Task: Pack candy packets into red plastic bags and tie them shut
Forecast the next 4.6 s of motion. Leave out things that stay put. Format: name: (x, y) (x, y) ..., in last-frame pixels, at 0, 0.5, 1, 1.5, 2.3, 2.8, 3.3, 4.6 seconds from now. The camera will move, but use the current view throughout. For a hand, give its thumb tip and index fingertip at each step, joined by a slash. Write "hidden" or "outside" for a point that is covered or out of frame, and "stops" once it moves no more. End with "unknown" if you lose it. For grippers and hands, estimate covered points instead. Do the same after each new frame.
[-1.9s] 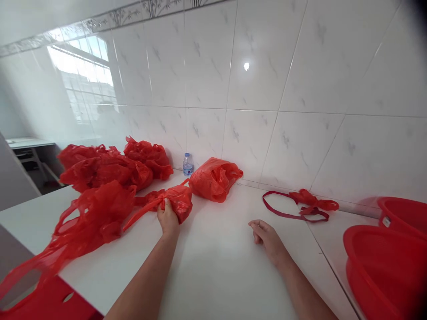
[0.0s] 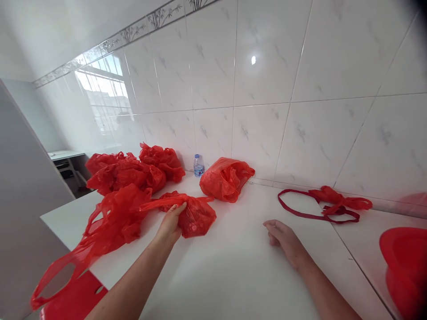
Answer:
knotted red plastic bag: (195, 217) (186, 191) (184, 190) (187, 187) stops
red plastic bag with loop handles: (117, 220) (117, 220) (117, 220) (117, 220) (148, 175) (244, 143) (272, 192) (263, 214)
left hand: (186, 200)/(185, 200) (181, 184)/(180, 184) (186, 204)/(176, 195) (136, 220)/(117, 201) (154, 190)/(147, 192) (232, 159)/(226, 153) (265, 221)/(263, 200) (238, 221)/(233, 201)
right hand: (267, 224)/(265, 228) (269, 224)/(265, 226) (267, 224)/(265, 227) (265, 225)/(263, 228) (263, 224)/(262, 229) (265, 220)/(262, 223) (288, 213)/(297, 209) (316, 229)/(322, 227)

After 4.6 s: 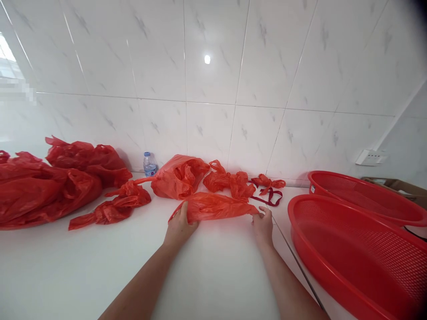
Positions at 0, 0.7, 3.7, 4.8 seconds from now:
red plastic bag with loop handles: (215, 207) (217, 211) (213, 233) (218, 238)
left hand: (194, 219)/(188, 200) (206, 227)/(203, 207) (197, 209)/(201, 228) (211, 246)/(212, 222)
right hand: (255, 210)/(259, 207) (226, 224)/(223, 214) (226, 245)/(222, 239) (230, 236)/(229, 234)

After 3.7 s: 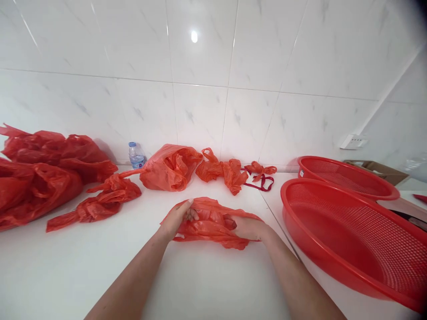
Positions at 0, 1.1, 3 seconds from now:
red plastic bag with loop handles: (210, 223) (215, 226) (204, 211)
left hand: (192, 200)/(197, 218) (208, 235)/(208, 211) (219, 233)/(222, 227)
right hand: (223, 232)/(219, 227) (226, 224)/(226, 222) (232, 208)/(224, 203)

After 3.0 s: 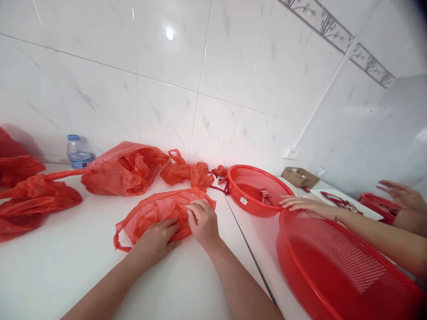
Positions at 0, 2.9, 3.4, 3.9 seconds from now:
red plastic bag with loop handles: (163, 216) (175, 223) (178, 223) (179, 222)
left hand: (179, 238)/(182, 232) (138, 213)/(140, 214) (134, 216)/(141, 210) (133, 219)/(138, 209)

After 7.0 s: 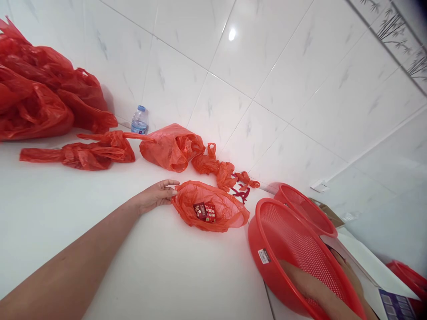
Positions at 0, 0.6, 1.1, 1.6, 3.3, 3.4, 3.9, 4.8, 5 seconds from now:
red plastic bag with loop handles: (209, 207) (210, 207) (199, 207) (207, 207) (210, 197) (213, 205) (202, 205) (200, 214) (200, 217)
handful of red candy packets: hidden (282, 228) (210, 208) (214, 211) hidden hidden hidden hidden hidden
left hand: (178, 192)/(179, 184) (178, 191)/(180, 184) (178, 192)/(180, 185) (177, 195)/(179, 185) (197, 195)/(193, 180) (205, 189)/(205, 183) (190, 184)/(191, 183) (198, 183)/(198, 183) (206, 191)/(207, 186)

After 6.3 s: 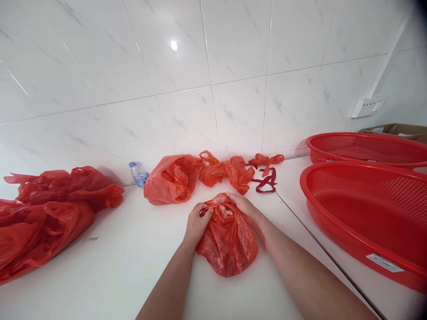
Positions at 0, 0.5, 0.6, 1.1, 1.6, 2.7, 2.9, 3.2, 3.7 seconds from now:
red plastic bag with loop handles: (227, 240) (225, 239) (225, 238) (227, 237) (225, 216) (141, 231) (92, 243) (65, 262) (65, 262)
crumpled empty red plastic bag: (239, 174) (239, 174) (239, 174) (239, 174) (239, 174) (239, 172) (239, 173) (244, 169) (221, 181)
left hand: (212, 209)/(211, 211) (212, 209)/(210, 213) (214, 210)/(212, 214) (214, 210)/(214, 213) (193, 202)/(197, 211) (132, 236)/(129, 233) (102, 244)/(81, 251) (129, 232)/(103, 228) (206, 210)/(197, 198)
right hand: (227, 192)/(218, 202) (224, 212)/(221, 203) (225, 209)/(222, 205) (232, 196)/(226, 197) (256, 191)/(252, 188) (241, 192)/(239, 186) (241, 195)/(238, 187) (238, 199)/(235, 189) (214, 220)/(206, 211)

